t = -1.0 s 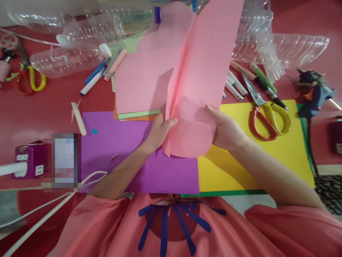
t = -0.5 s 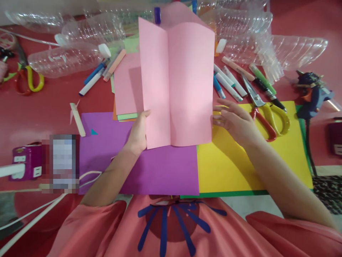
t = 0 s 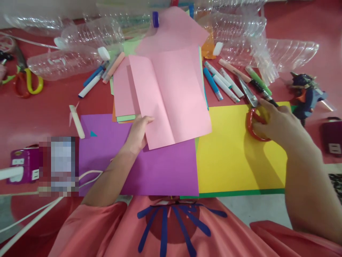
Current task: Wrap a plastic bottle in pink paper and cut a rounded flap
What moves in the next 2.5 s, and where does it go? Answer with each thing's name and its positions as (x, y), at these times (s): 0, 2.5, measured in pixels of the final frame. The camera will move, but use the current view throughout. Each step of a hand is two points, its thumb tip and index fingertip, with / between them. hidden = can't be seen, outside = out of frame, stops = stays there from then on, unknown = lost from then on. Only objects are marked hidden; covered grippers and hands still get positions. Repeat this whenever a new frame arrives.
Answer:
pink paper sheet: (176, 96) (150, 81)
scissors with red and yellow handles: (258, 107) (210, 159)
left hand: (154, 116)/(151, 116) (153, 115)/(150, 104)
right hand: (250, 120)/(259, 102) (211, 167)/(198, 166)

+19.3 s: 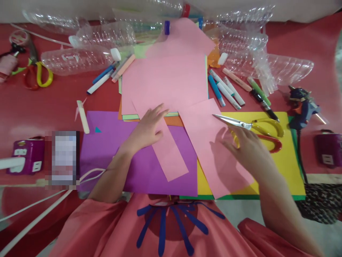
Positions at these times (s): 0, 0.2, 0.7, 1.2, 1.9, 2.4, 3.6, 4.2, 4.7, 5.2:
pink paper sheet: (215, 146) (203, 148) (206, 152) (199, 139) (187, 118) (198, 118) (202, 120) (203, 119) (203, 120) (204, 117)
clear plastic bottle with white cap: (270, 69) (270, 69) (270, 69) (270, 69) (243, 57) (185, 110) (176, 107) (179, 106) stops
left hand: (159, 130)/(170, 111) (166, 126)/(171, 114) (162, 131)/(175, 116) unknown
right hand: (219, 139)/(224, 131) (196, 154)/(204, 131) (215, 139)/(213, 134) (232, 95)/(232, 90) (226, 94)/(221, 92) (189, 121)/(188, 105) (184, 134)/(184, 108) (184, 138)/(182, 111) (185, 132)/(186, 104) (186, 132)/(189, 104)

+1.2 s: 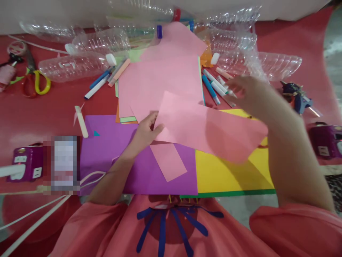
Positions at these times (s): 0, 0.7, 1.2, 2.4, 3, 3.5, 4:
pink paper sheet: (197, 138) (184, 118) (194, 117) (198, 118) (199, 118) (199, 118) (199, 116)
clear plastic bottle with white cap: (259, 66) (232, 56) (181, 110) (172, 108) (174, 107) stops
right hand: (226, 93)/(226, 88) (219, 93)/(215, 91) (185, 120)/(184, 105) (181, 133)/(180, 108) (181, 137)/(178, 111) (182, 132)/(182, 104) (183, 131)/(184, 104)

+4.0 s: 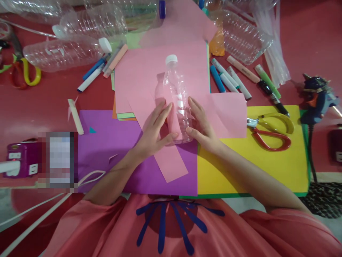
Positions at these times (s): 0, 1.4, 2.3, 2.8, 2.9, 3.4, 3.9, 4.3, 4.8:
pink paper sheet: (204, 114) (201, 110) (199, 109) (198, 109) (196, 108) (187, 115) (183, 116) (177, 117) (173, 121)
clear plastic bottle with white cap: (176, 101) (174, 103) (175, 97) (173, 96) (173, 94) (168, 102) (164, 102) (163, 103) (160, 109)
left hand: (176, 138)/(172, 104) (177, 138)/(177, 106) (177, 139)/(176, 105) (180, 139)/(179, 106) (180, 139)/(175, 104) (166, 119)/(168, 103) (170, 123)/(167, 112) (163, 118)/(168, 114) (168, 127)/(169, 115)
right hand: (185, 131)/(187, 100) (180, 137)/(183, 103) (181, 136)/(186, 101) (179, 135)/(183, 100) (178, 135)/(172, 114) (176, 141)/(167, 121) (172, 147)/(165, 128) (177, 141)/(171, 116) (173, 146)/(173, 115)

